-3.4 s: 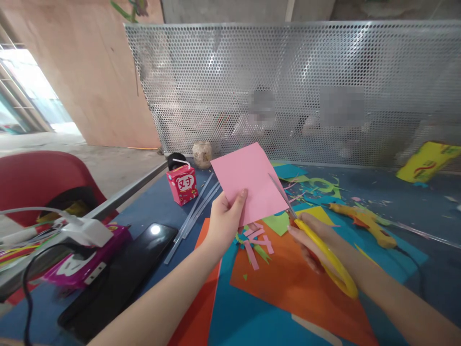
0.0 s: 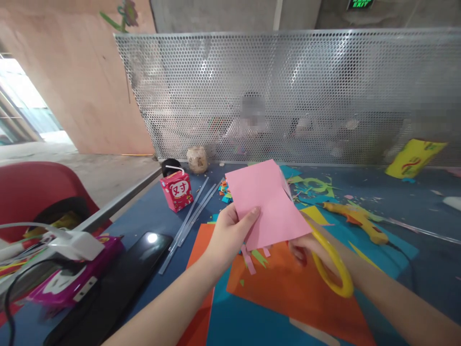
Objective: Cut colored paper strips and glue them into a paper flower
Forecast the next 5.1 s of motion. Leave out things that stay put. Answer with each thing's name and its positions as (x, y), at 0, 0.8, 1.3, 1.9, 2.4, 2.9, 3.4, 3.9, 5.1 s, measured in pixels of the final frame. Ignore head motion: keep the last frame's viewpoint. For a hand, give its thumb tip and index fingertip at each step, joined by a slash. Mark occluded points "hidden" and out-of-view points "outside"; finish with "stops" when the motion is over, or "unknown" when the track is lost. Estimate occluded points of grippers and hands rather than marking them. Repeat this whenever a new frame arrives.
pink paper sheet: (266, 203) (264, 202) (268, 207) (270, 212) (260, 208) (289, 249) (292, 254) stops
yellow-handled scissors: (313, 231) (315, 229) (315, 228) (312, 228) (302, 214) (306, 211) (302, 212) (301, 206) (311, 209)
long pink paper strip: hidden hidden hidden hidden hidden hidden hidden (278, 206) (291, 225)
left hand: (263, 207)/(259, 213) (262, 207)/(258, 212) (270, 208)/(262, 212) (272, 215)/(265, 216) (259, 210)/(254, 213) (285, 246)/(272, 248) (259, 218)/(257, 217) (272, 206)/(269, 203) (267, 229)/(270, 234)

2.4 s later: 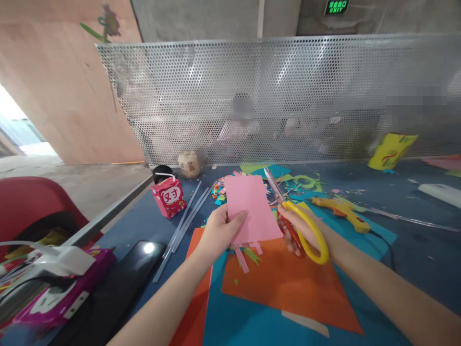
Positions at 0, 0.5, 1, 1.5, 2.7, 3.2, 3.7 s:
pink paper sheet: (251, 209) (281, 245) (284, 250) stops
yellow-handled scissors: (290, 210) (294, 208) (291, 209) (291, 203) (297, 206) (286, 224) (287, 222)
long pink paper strip: hidden hidden hidden (269, 205) (279, 222) (259, 221) (267, 220)
left hand: (249, 211)/(245, 214) (275, 243)/(264, 246) (251, 218)/(249, 218) (264, 205)/(260, 202) (258, 228)/(261, 233) (245, 212)/(250, 210) (271, 229)/(268, 232)
right hand: (274, 207)/(279, 224) (278, 212)/(292, 205) (288, 209)/(295, 206) (291, 197)/(292, 192) (282, 198)/(280, 218) (266, 240)/(276, 222) (261, 234)/(272, 225)

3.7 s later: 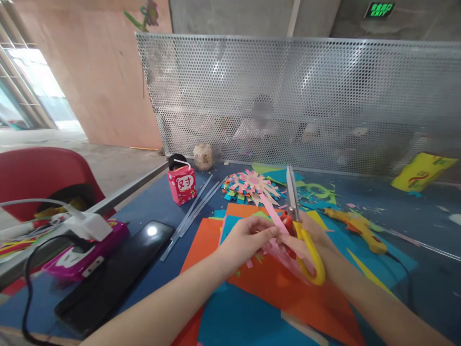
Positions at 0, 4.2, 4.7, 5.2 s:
yellow-handled scissors: (298, 227) (296, 244) hidden hidden
long pink paper strip: (277, 221) (233, 176) stops
left hand: (280, 230)/(275, 233) (239, 185)/(237, 188) stops
right hand: (269, 233)/(281, 227) (272, 247)/(286, 244) unknown

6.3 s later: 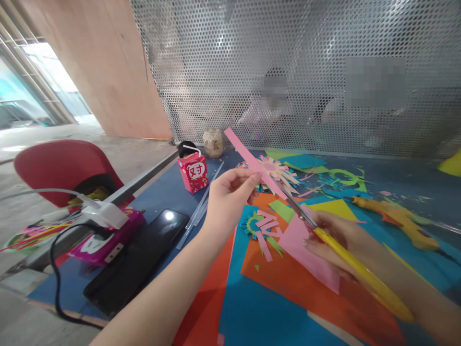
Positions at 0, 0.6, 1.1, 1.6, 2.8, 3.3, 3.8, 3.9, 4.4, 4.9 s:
long pink paper strip: (254, 164) (255, 166) (258, 167) (257, 169) (263, 175) (264, 175) (264, 175) (264, 175) (268, 180) (268, 180)
left hand: (262, 173)/(258, 178) (264, 174)/(260, 181) (266, 175)/(263, 182) (266, 175)/(263, 183) (271, 181)/(269, 191) (271, 182)/(269, 190) (272, 182)/(269, 192) stops

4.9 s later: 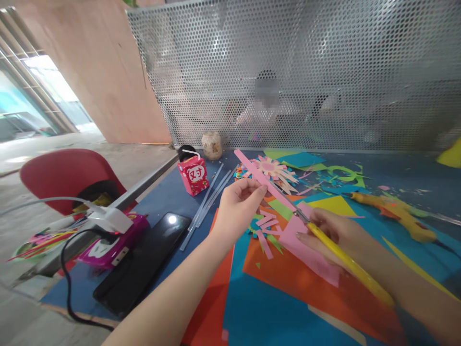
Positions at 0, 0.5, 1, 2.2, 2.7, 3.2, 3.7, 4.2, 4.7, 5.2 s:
long pink paper strip: (264, 181) (267, 183) (268, 183) (272, 189) (270, 189) (273, 190) (274, 191) (274, 191) (277, 194) (277, 194)

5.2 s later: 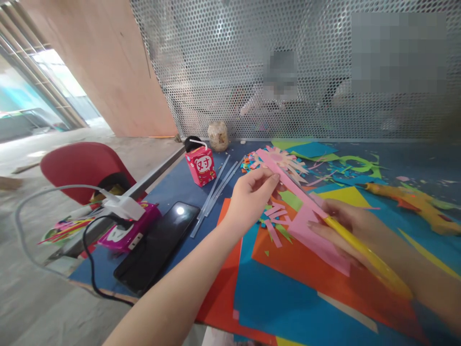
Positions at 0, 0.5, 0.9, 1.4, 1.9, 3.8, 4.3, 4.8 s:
yellow-handled scissors: (332, 224) (329, 225) (326, 226) (326, 219) (354, 191) (355, 197) (343, 205) (333, 224)
long pink paper strip: (289, 183) (290, 186) (289, 183) (296, 191) (281, 181) (298, 191) (280, 169) (260, 154)
left hand: (279, 176)/(282, 187) (283, 177)/(284, 189) (286, 176)/(286, 188) (291, 180)/(290, 193) (282, 178)/(277, 185) (310, 195)/(296, 200) (292, 179)/(283, 180) (275, 164)/(269, 167)

